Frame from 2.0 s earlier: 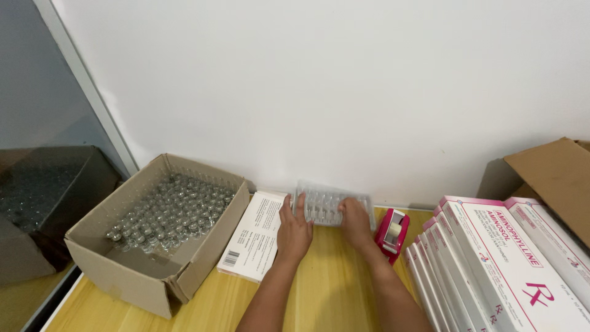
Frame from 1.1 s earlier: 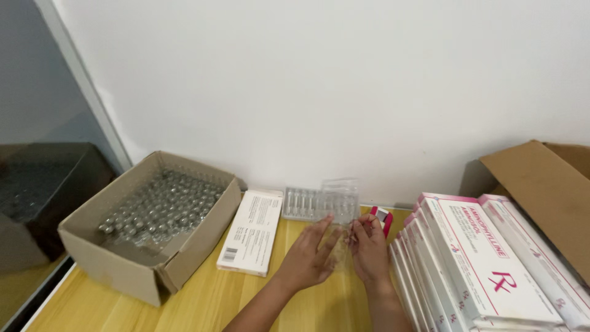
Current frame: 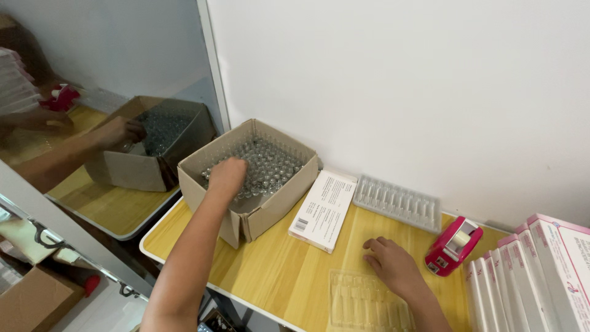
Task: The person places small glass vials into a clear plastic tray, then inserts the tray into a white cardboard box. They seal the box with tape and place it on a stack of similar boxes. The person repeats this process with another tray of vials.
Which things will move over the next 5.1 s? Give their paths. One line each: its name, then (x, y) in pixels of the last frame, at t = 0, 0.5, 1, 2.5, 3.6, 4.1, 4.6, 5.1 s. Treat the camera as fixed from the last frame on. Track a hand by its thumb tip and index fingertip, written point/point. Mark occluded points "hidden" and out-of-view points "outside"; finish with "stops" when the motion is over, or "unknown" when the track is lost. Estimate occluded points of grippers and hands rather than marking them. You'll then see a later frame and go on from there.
clear plastic tray: (373, 302) (373, 302) (379, 308) (378, 284) stops
small glass vial: hidden (318, 195) (366, 273) (335, 286) stops
small glass vial: hidden hidden hidden hidden (365, 278) (348, 290) (343, 285) (343, 285)
left hand: (239, 171)/(240, 173) (309, 177)/(302, 177) (347, 326)/(341, 245) (235, 174)/(240, 170) (366, 247)/(364, 241) (344, 245)/(342, 242) (251, 168)/(248, 164) (247, 159)/(246, 161)
right hand: (366, 257)/(368, 250) (364, 248)/(366, 236) (356, 262)/(353, 258) (341, 257)/(343, 237) (356, 265)/(358, 256) (341, 285)/(342, 267) (339, 264)/(344, 251) (341, 259)/(343, 248)

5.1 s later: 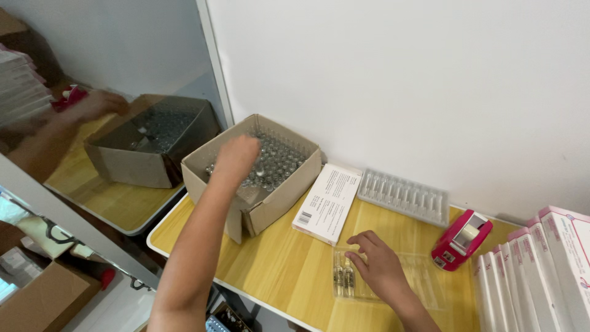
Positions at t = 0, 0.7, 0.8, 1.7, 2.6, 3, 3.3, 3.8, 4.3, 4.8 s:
small glass vial: (259, 168) (366, 276) (362, 282) (361, 284) (353, 286) stops
small glass vial: hidden hidden hidden hidden hidden hidden hidden (239, 171) (360, 237) (363, 289)
small glass vial: hidden hidden hidden hidden hidden hidden hidden hidden (261, 168) (352, 235)
left hand: (251, 153)/(251, 155) (360, 248)/(350, 242) (353, 256)/(345, 248) (349, 269)/(344, 259) (248, 169)/(249, 167) (207, 157)/(211, 159) (206, 158)/(209, 160) (207, 161)/(209, 164) (241, 155)/(245, 158) (341, 218)/(345, 223)
right hand: (347, 254)/(349, 243) (360, 265)/(362, 259) (358, 271)/(357, 262) (356, 273)/(355, 260) (352, 248)/(355, 241) (255, 195)/(255, 184) (223, 169)/(218, 160) (241, 166)/(242, 164) (372, 219)/(371, 220) (355, 269)/(361, 259)

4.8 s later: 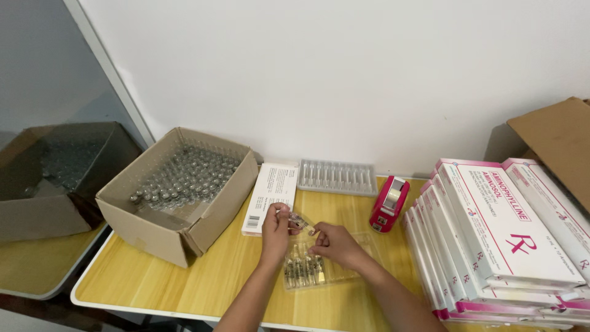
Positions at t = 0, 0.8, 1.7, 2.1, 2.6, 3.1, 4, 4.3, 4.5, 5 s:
small glass vial: (299, 220) (328, 249) (328, 266) hidden hidden hidden (322, 265) stops
small glass vial: hidden hidden hidden hidden hidden hidden (322, 235) (334, 266) stops
small glass vial: hidden hidden hidden hidden hidden hidden (133, 179) (273, 214) (316, 231) (349, 255)
left hand: (285, 208)/(290, 211) (318, 247)/(311, 229) (321, 257)/(316, 232) (321, 255)/(319, 231) (136, 184)/(136, 177) (132, 182)/(137, 185) (109, 171)/(111, 174) (257, 190)/(265, 193) (305, 209)/(312, 213) (332, 268)/(324, 236)
right hand: (309, 250)/(312, 240) (329, 258)/(331, 244) (326, 266)/(326, 256) (327, 265)/(325, 257) (292, 240)/(289, 228) (157, 188)/(152, 183) (325, 213)/(322, 212) (332, 243)/(329, 239) (334, 239)/(333, 231) (346, 256)/(349, 241)

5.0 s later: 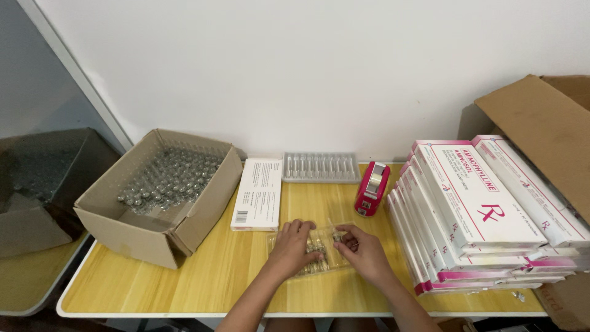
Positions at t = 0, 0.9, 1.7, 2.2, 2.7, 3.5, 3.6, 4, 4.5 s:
small glass vial: (337, 242) (331, 252) stops
small glass vial: hidden hidden hidden (204, 165) (334, 232) (344, 251) stops
small glass vial: hidden hidden hidden hidden (236, 179) (339, 221) (351, 232) (349, 246) (347, 249)
left hand: (322, 257)/(313, 226) (280, 225)/(271, 204) (144, 192)/(153, 192) (152, 188)/(147, 186) (219, 175)/(221, 173) (338, 220)/(335, 209) (344, 248)/(334, 216) (344, 254)/(336, 218) (344, 254)/(335, 218)
right hand: (335, 244)/(337, 229) (330, 249)/(333, 233) (166, 182)/(160, 181) (213, 164)/(214, 157) (334, 219)/(328, 211) (344, 231)/(347, 221) (352, 241)/(355, 230) (351, 249)/(353, 243) (350, 252)/(354, 243)

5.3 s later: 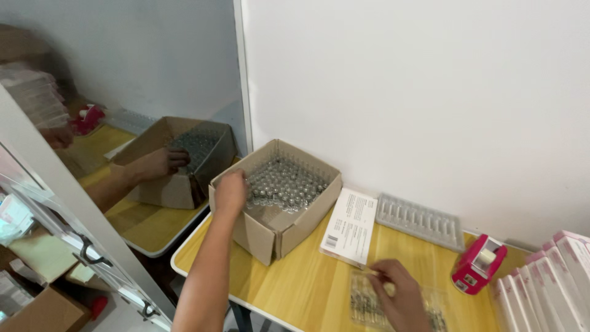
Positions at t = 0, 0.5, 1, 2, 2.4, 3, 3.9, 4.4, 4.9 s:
clear plastic tray: (398, 306) (398, 306) (398, 306) (398, 306) (398, 306) (398, 306) (395, 318) stops
small glass vial: hidden hidden (314, 192) outside outside (441, 330) stops
small glass vial: hidden hidden hidden (412, 273) (301, 191) (275, 198) hidden hidden hidden
left hand: (246, 185)/(242, 181) (241, 185)/(244, 189) (248, 187)/(244, 189) (413, 255)/(414, 258) (312, 183)/(309, 182) (277, 198)/(275, 193) outside/(411, 299) (415, 310)/(406, 267) (370, 268)/(354, 229)
right hand: (371, 277)/(375, 270) (285, 191)/(284, 184) (323, 188)/(324, 188) (447, 314)/(451, 307) (445, 308)/(449, 301) (376, 271)/(376, 267) (424, 277)/(425, 272) stops

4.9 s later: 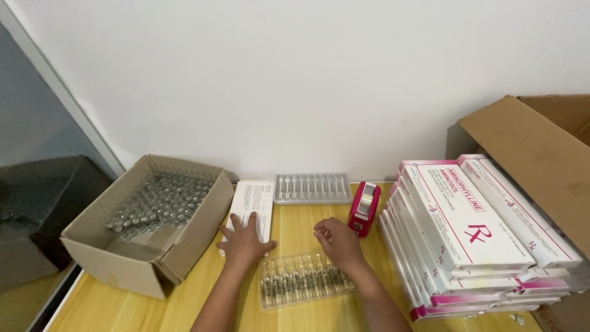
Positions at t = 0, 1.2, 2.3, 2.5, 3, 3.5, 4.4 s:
clear plastic tray: (305, 279) (305, 279) (305, 279) (305, 279) (305, 279) (305, 279) (313, 261)
white medicine box: (251, 214) (255, 265) (256, 252) (255, 263) (248, 278) (214, 303) (206, 304)
left hand: (276, 245)/(254, 214) (294, 296)/(297, 249) (278, 278)/(278, 226) (292, 272)/(275, 223) (293, 267)/(274, 231) (263, 288)/(253, 248) (260, 305)/(252, 254)
right hand: (316, 233)/(318, 230) (306, 243)/(299, 228) (302, 264)/(305, 260) (303, 262)/(305, 258) (299, 265)/(297, 258) (298, 314)/(284, 233) (309, 293)/(294, 254)

